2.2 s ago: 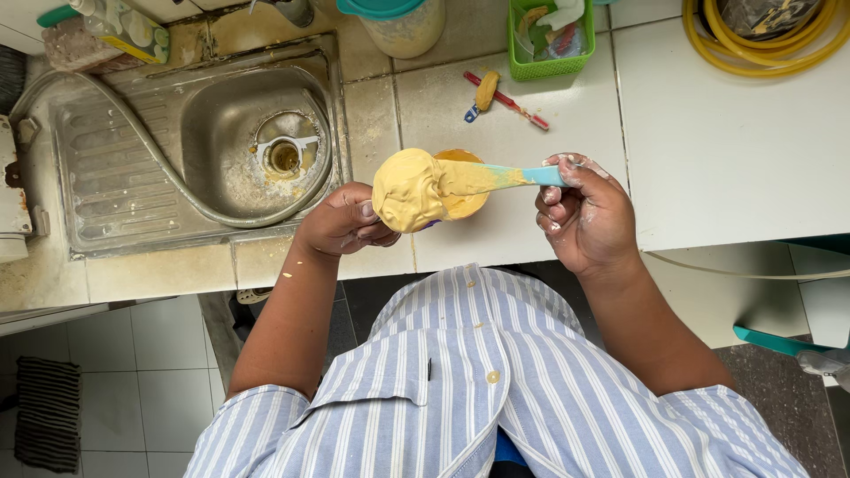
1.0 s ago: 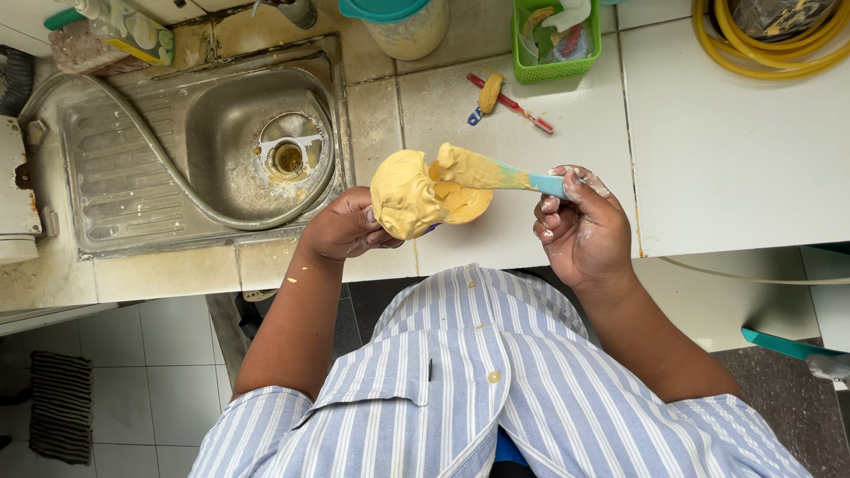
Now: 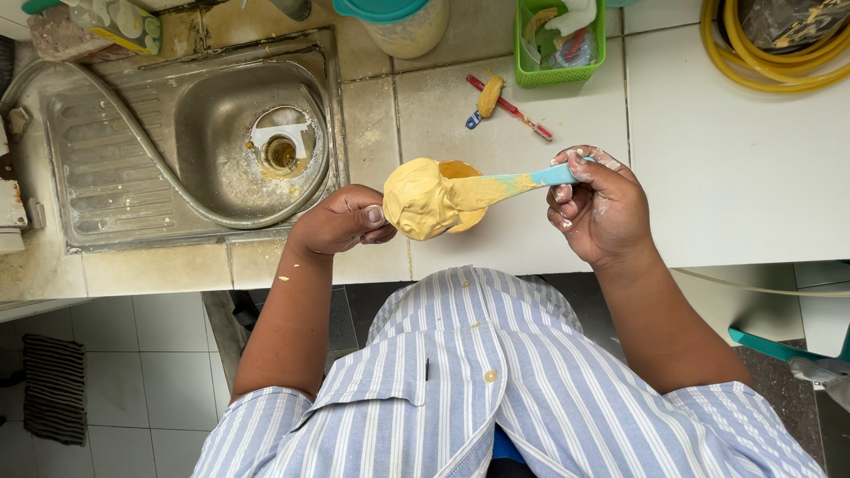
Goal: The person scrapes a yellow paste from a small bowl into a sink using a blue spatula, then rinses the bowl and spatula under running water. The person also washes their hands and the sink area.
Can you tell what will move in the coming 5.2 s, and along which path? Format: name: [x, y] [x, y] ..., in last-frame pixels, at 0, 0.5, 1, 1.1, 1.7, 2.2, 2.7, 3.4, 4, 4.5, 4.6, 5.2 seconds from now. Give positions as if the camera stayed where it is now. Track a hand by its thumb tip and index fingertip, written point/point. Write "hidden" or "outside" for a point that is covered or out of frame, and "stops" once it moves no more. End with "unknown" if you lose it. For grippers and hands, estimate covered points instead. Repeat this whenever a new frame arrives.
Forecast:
blue spatula: [513, 183] [511, 171] [545, 163] [516, 172] [476, 161] [478, 146] [466, 129] [410, 174] [430, 179] [364, 200] [341, 210] [454, 166]
purple tray heaped with yellow paste: [420, 199] [429, 209] [392, 202] [417, 180] [433, 133] [421, 117] [431, 135] [425, 139] [418, 141] [383, 144] stops
left hand: [375, 211]/[368, 237] [386, 225]/[378, 251] [358, 222]/[371, 243] [376, 205]/[372, 231] [406, 166]/[410, 192] [399, 148]/[403, 176] [408, 167]/[407, 192] [400, 174]/[398, 202] [389, 174]/[385, 202] [357, 180]/[358, 208] [353, 181]/[355, 206] [353, 172]/[353, 197]
right hand: [579, 157]/[566, 161] [586, 145]/[573, 151] [621, 159]/[607, 160] [566, 181]/[562, 175] [506, 162]/[508, 160] [539, 142]/[532, 142] [573, 133]/[573, 133] [528, 200]/[531, 197] [544, 214]/[557, 214] [476, 238]/[492, 229] [454, 237]/[466, 236] [512, 158]/[513, 158]

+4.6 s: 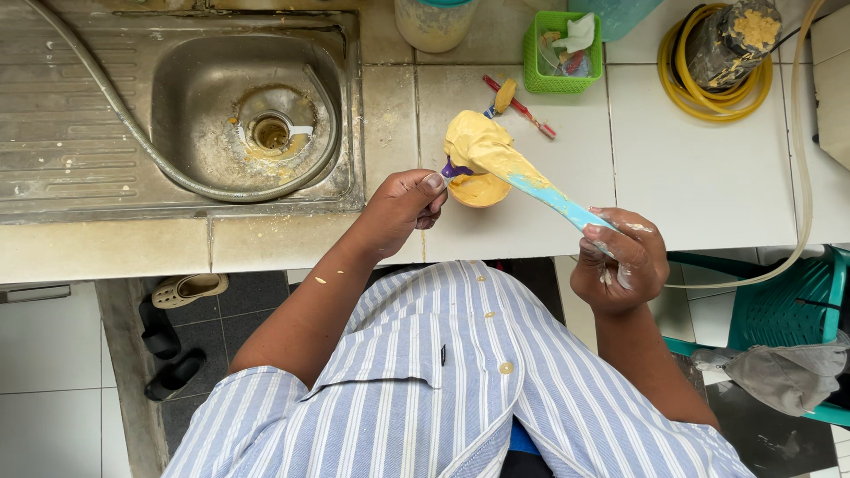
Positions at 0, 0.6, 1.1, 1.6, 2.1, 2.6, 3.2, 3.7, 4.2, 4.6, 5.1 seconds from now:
small orange bowl: [479, 183] [479, 183] [479, 183] [639, 175] [634, 180] stops
blue spatula: [542, 190] [523, 176] [502, 184] [646, 190] [663, 193] stops
purple tray heaped with yellow paste: [474, 143] [451, 143] [453, 143] [528, 155] [510, 170] [477, 174] [458, 176] [466, 165] [501, 135] [508, 144] [515, 150]
red toothbrush: [519, 108] [519, 108] [519, 108] [519, 108] [519, 108] [519, 108] [519, 108] [519, 118] [517, 147] [527, 155] [541, 173]
left hand: [438, 179]/[433, 205] [418, 173]/[412, 199] [428, 177]/[425, 204] [514, 187]/[516, 205] [499, 203]/[502, 218] [466, 210]/[467, 224] [445, 208]/[446, 226] [453, 196]/[451, 213] [481, 170]/[482, 181] [489, 173]/[491, 185] [498, 177]/[481, 192]
right hand: [583, 230]/[601, 228] [557, 173]/[551, 174] [507, 196]/[509, 187] [648, 201]/[647, 195] [575, 229]/[574, 222] [530, 136]/[538, 114] [505, 115]/[527, 86] [525, 127]/[536, 114] [525, 152]/[523, 148] [535, 174]/[543, 165] [566, 206]/[570, 199]

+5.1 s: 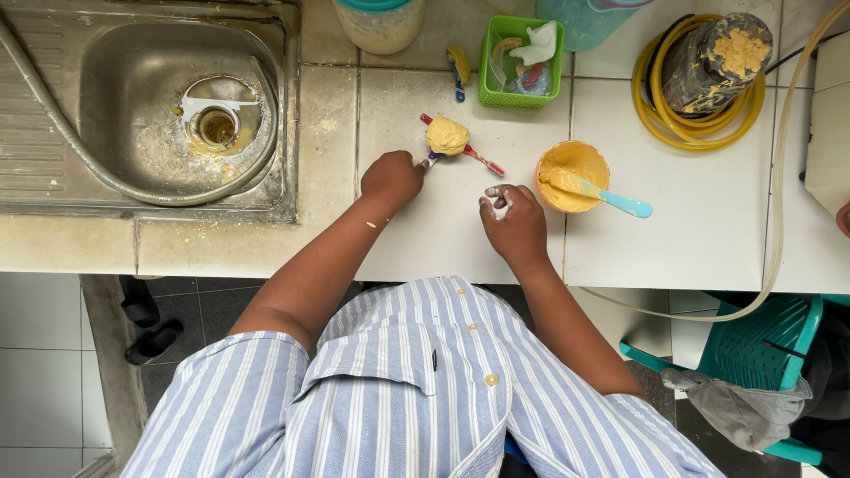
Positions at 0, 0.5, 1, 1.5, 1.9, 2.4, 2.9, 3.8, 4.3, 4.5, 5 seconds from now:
purple tray heaped with yellow paste: [446, 137] [443, 145] [445, 154] [455, 157] [454, 155] [456, 156] [454, 158] [459, 156] [463, 166] stops
left hand: [425, 165]/[409, 178] [441, 181]/[421, 156] [464, 179]/[419, 135] [479, 175]/[438, 126] [475, 170]/[435, 126] [477, 173]/[437, 129] [476, 172]/[436, 130] [479, 173]/[443, 129] [479, 185]/[451, 135] stops
right hand: [484, 202]/[491, 195] [556, 265]/[559, 264] [564, 265]/[565, 261] [562, 252]/[557, 244] [563, 253]/[559, 244] [558, 252]/[552, 243] [557, 253]/[551, 245] stops

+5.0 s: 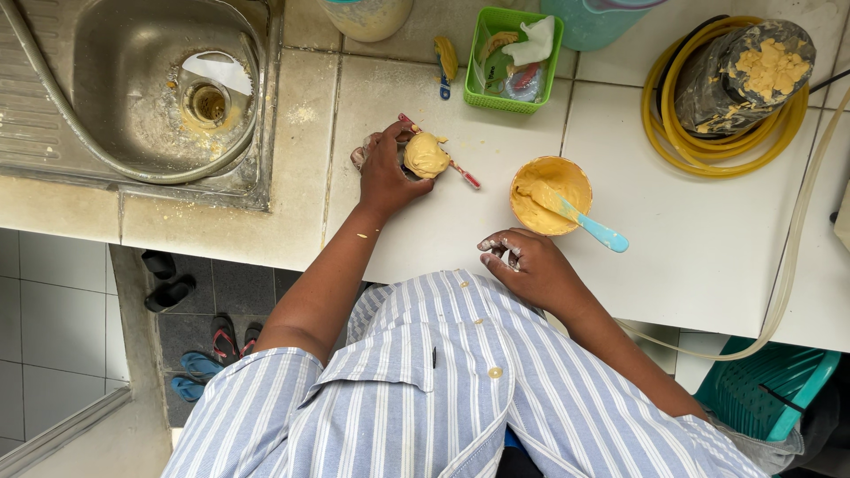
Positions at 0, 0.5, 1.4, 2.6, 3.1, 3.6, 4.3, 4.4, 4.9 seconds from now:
small orange bowl: [551, 194] [551, 194] [551, 194] [145, 62] outside outside outside outside outside
blue spatula: [578, 216] [578, 216] [578, 216] [140, 71] outside outside outside outside outside
purple tray heaped with yellow paste: [425, 155] [428, 154] outside stops
left hand: [431, 179]/[406, 123] [432, 181]/[410, 124] [442, 192]/[395, 138] [209, 59]/[288, 57] outside/[92, 28] outside outside outside outside
right hand: [485, 260]/[484, 250] [487, 259]/[485, 249] [576, 260]/[576, 241] [285, 126]/[305, 72] [131, 101]/[147, 79] outside outside outside outside

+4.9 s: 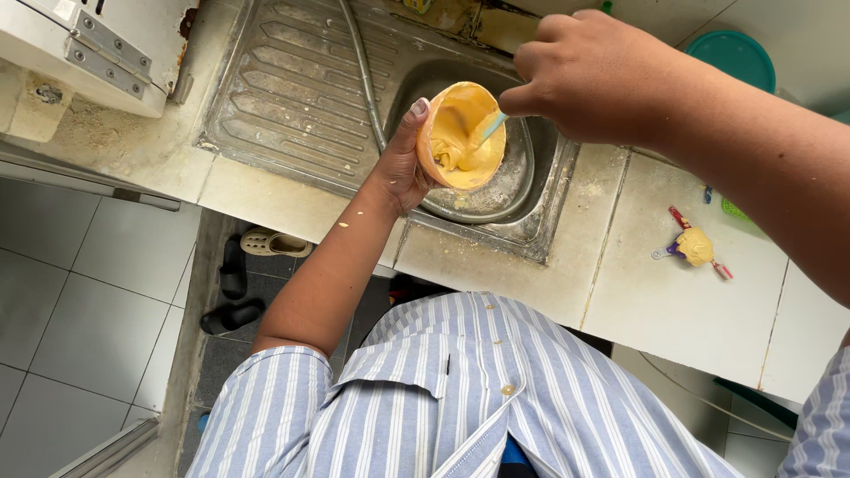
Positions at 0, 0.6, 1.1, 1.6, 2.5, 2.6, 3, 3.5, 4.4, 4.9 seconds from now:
small orange bowl: [462, 135] [468, 137] [445, 132] [447, 127] [453, 125] [448, 118] [449, 135] [409, 142] [380, 163] [414, 148]
blue spatula: [487, 131] [491, 131] [469, 156] [489, 109] [482, 128] [474, 145] [453, 174] [427, 178] [401, 195] [436, 181]
round sink strainer cup: [519, 165] [519, 165] [519, 165] [519, 165] [519, 165] [519, 165] [519, 165] [519, 165] [492, 129] [484, 131]
left hand: [420, 99]/[463, 106] [447, 146]/[456, 91] [377, 136]/[427, 83] [399, 140]/[422, 75] [434, 153]/[427, 74] [423, 142]/[417, 76] [413, 147]/[419, 103] [363, 146]/[398, 121] [328, 175]/[370, 142] [380, 156]/[390, 120]
right hand: [548, 97]/[501, 102] [573, 129]/[529, 120] [529, 186]/[515, 166] [527, 160]/[510, 129] [521, 164]/[508, 142] [506, 184]/[497, 164] [472, 195]/[470, 188] [515, 156]/[506, 155] [496, 136]/[500, 137] [448, 198]/[457, 193]

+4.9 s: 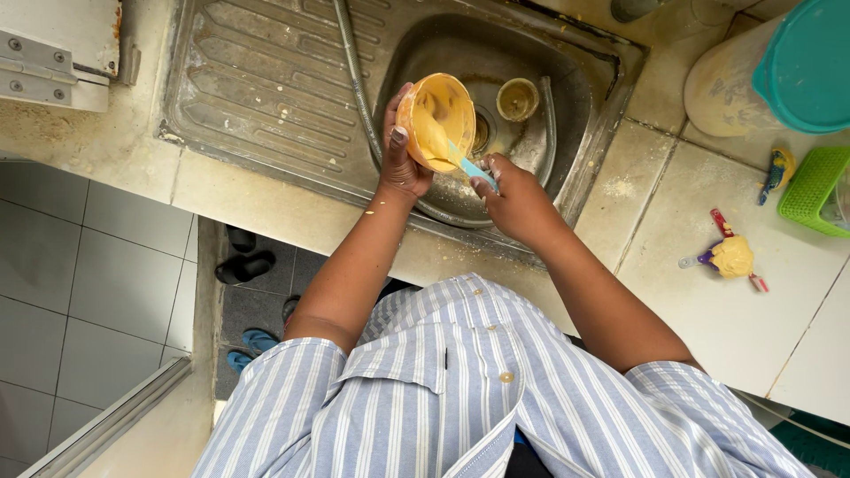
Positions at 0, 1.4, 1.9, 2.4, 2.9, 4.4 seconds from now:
small orange bowl: [437, 122] [386, 167] [389, 165] [399, 159] [442, 130] [462, 120]
blue spatula: [460, 158] [481, 136] [496, 154] [487, 153] [543, 140] [502, 84]
left hand: [401, 135]/[410, 87] [335, 173]/[375, 148] [336, 169]/[378, 142] [336, 153]/[392, 134] [385, 121]/[438, 111] [407, 89]/[449, 69]
right hand: [474, 181]/[483, 175] [503, 151]/[498, 133] [528, 185]/[512, 169] [503, 153]/[501, 158] [584, 173]/[578, 157] [566, 124]/[539, 97]

